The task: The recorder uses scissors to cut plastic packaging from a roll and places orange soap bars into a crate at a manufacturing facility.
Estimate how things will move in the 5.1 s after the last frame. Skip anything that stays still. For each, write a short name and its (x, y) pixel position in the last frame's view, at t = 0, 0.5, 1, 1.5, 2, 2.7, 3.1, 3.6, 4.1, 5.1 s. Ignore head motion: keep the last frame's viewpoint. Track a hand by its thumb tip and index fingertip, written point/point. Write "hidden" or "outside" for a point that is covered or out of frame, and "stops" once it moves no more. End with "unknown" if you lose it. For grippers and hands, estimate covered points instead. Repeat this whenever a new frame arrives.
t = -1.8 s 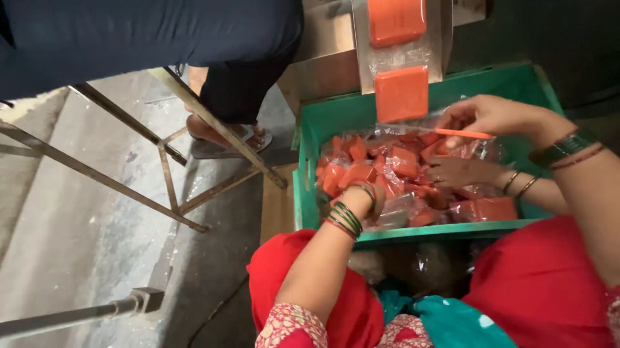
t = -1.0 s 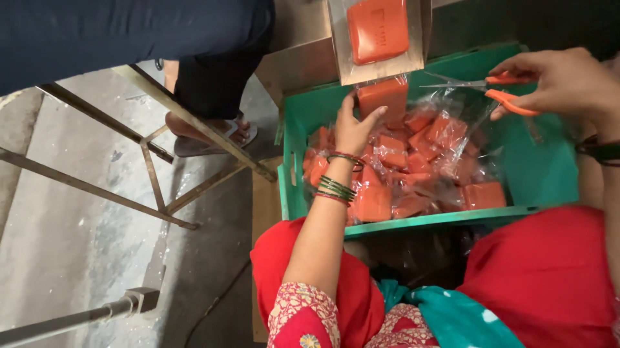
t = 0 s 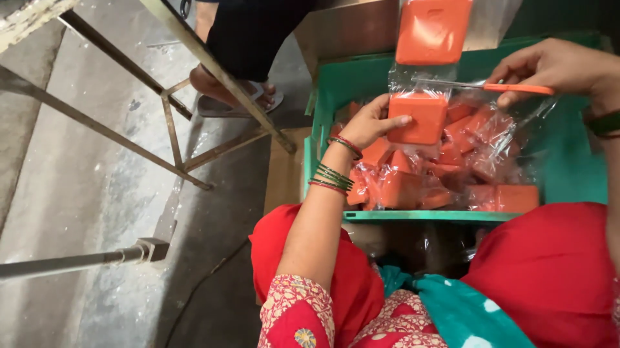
orange-handled scissors: (489, 87) (465, 95) (508, 81) (552, 79) (538, 78) (481, 79) (469, 84) (493, 83) (554, 72) (512, 79)
wrapped orange soap bar: (433, 31) (433, 31) (433, 31) (422, 87) (424, 104) (419, 120) (416, 127) hidden hidden hidden
wrapped orange soap bar: hidden hidden (439, 10) (439, 10) (439, 10) (439, 10) (439, 10) (439, 10) (430, 94) (437, 105)
left hand: (409, 119)/(410, 102) (411, 130)/(412, 113) (421, 115)/(386, 74) (422, 100)/(406, 82) (413, 119)/(407, 94) (412, 135)/(412, 111) (410, 141)/(407, 118) (420, 127)/(390, 91) (425, 93)/(410, 73) (417, 125)/(412, 99)
right hand: (502, 105)/(492, 88) (474, 113)/(467, 95) (520, 111)/(502, 85) (549, 113)/(566, 70) (547, 105)/(540, 77) (494, 99)/(488, 77) (481, 98)/(474, 80) (499, 110)/(481, 77) (552, 106)/(579, 61) (526, 98)/(516, 78)

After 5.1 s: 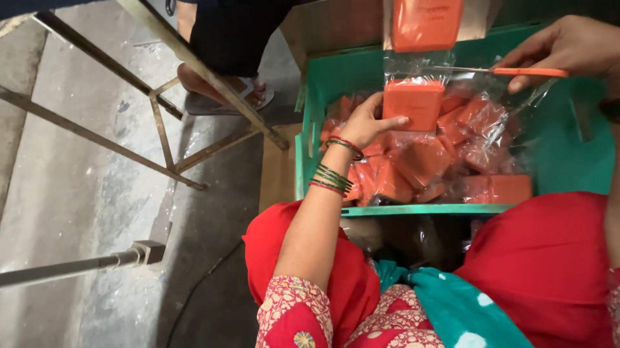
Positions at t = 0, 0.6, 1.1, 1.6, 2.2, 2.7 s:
orange-handled scissors: (499, 72) (475, 76) (456, 87) (447, 106) (542, 62) (529, 78)
wrapped orange soap bar: (413, 105) (390, 126) (389, 139) hidden hidden hidden
wrapped orange soap bar: (426, 24) (426, 24) (426, 24) (426, 24) (407, 88) (418, 108)
left hand: (406, 120)/(400, 94) (405, 127)/(396, 102) (403, 138)/(395, 114) (402, 155)/(395, 134) (418, 89)/(397, 76) (414, 111)/(404, 94)
right hand: (513, 90)/(503, 70) (489, 94)/(479, 76) (466, 103)/(459, 85) (460, 124)/(449, 107) (540, 96)/(555, 54) (536, 108)/(532, 72)

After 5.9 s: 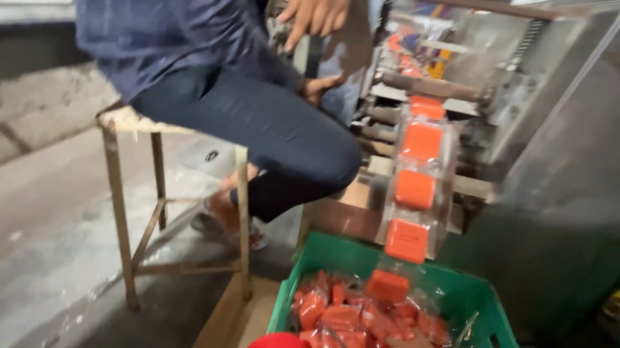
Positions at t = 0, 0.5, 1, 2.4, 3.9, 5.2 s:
orange-handled scissors: hidden hidden outside (389, 324) (472, 277) (430, 281)
wrapped orange soap bar: hidden hidden hidden hidden (391, 251) (377, 273)

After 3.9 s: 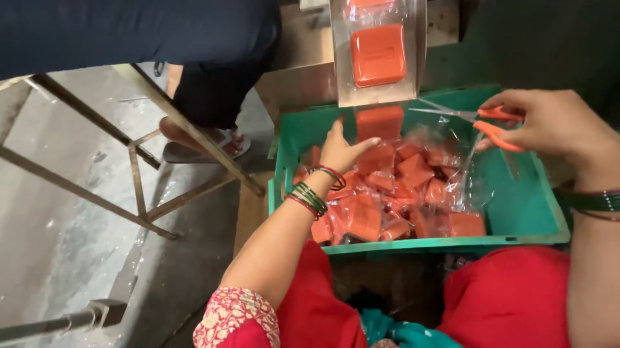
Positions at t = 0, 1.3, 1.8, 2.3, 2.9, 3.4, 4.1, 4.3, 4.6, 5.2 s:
orange-handled scissors: (480, 120) (432, 134) (406, 151) (420, 136) (458, 111) (460, 120) (469, 119) (474, 116) (480, 108) (508, 89)
wrapped orange soap bar: (379, 124) (372, 151) (376, 159) (360, 160) (366, 163) (366, 163) hidden hidden hidden hidden
wrapped orange soap bar: (378, 55) (378, 55) (378, 55) (378, 55) (368, 125) (371, 141) (368, 153) stops
wrapped orange soap bar: hidden hidden (362, 69) (362, 69) (362, 69) (362, 69) (362, 69) (362, 69) (362, 69) (368, 116)
left hand: (377, 142)/(340, 116) (358, 156)/(360, 140) (361, 164)/(361, 146) (359, 180)/(347, 150) (369, 134)/(347, 110) (370, 144)/(359, 129) (337, 182)/(334, 154) (346, 175)/(330, 126) (364, 138)/(335, 102) (357, 124)/(337, 105)
right hand: (485, 132)/(491, 109) (447, 147)/(440, 126) (413, 166)/(409, 146) (417, 157)/(412, 127) (476, 127)/(476, 100) (468, 138)/(474, 110) (476, 133)/(483, 111) (476, 135)/(492, 108) (477, 137)/(499, 103) (506, 113)/(525, 84)

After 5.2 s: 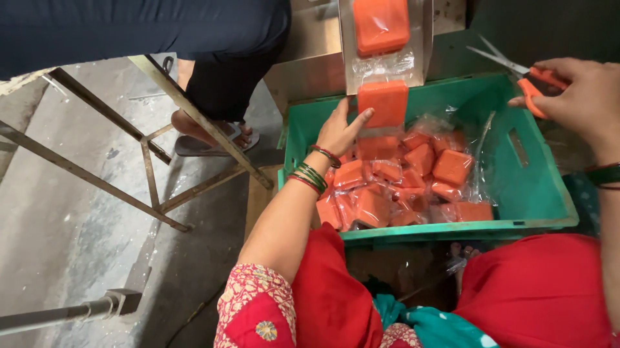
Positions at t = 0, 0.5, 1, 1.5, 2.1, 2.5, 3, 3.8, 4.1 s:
orange-handled scissors: (526, 75) (512, 75) (503, 65) (499, 75) (482, 77) (510, 87) (582, 64) (512, 99) outside
orange soap bar: (381, 25) (381, 25) (381, 25) (381, 25) (370, 73) (461, 105) (506, 80) (487, 141) (548, 199)
orange soap bar: hidden (381, 6) (381, 6) (381, 6) (381, 6) (381, 6) (379, 83) (489, 163) (525, 182)
left hand: (370, 112)/(349, 94) (373, 121)/(341, 112) (362, 114)/(388, 106) (332, 113)/(373, 95) (377, 97)/(375, 92) (467, 139)/(444, 125) (335, 107)/(374, 89) (456, 142)/(456, 127) (522, 187)/(507, 175)
right hand: (524, 100)/(544, 70) (502, 101)/(527, 63) (494, 93)/(520, 56) (491, 107)/(515, 69) (472, 104)/(478, 71) (488, 110)/(485, 101) (538, 77)/(555, 60) (499, 123)/(527, 95) outside

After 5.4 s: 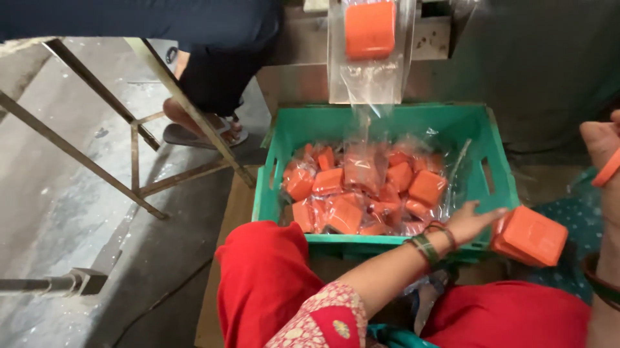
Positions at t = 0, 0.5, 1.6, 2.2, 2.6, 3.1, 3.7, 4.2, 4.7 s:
orange-handled scissors: (607, 169) (467, 92) (424, 140) (395, 148) (379, 152) (420, 113) (426, 125) (411, 129) (388, 133)
empty clear plastic wrapper: (370, 111) (370, 111) (347, 146) (347, 171) (346, 176) (420, 210) stops
left hand: (505, 212)/(478, 202) (296, 101)/(288, 105) (355, 147)/(358, 145) (354, 168)/(357, 168) (354, 180)/(356, 181) (308, 177)/(306, 137) (353, 135)/(351, 119) (349, 148)/(351, 131) (350, 158)/(349, 143)
right hand: (590, 139)/(601, 133) (445, 120)/(477, 77) (426, 160)/(427, 139) (401, 160)/(397, 154) (387, 164)/(384, 157) (419, 138)/(430, 98) (430, 150)/(436, 118) (417, 148)/(418, 128) (395, 148)/(393, 136)

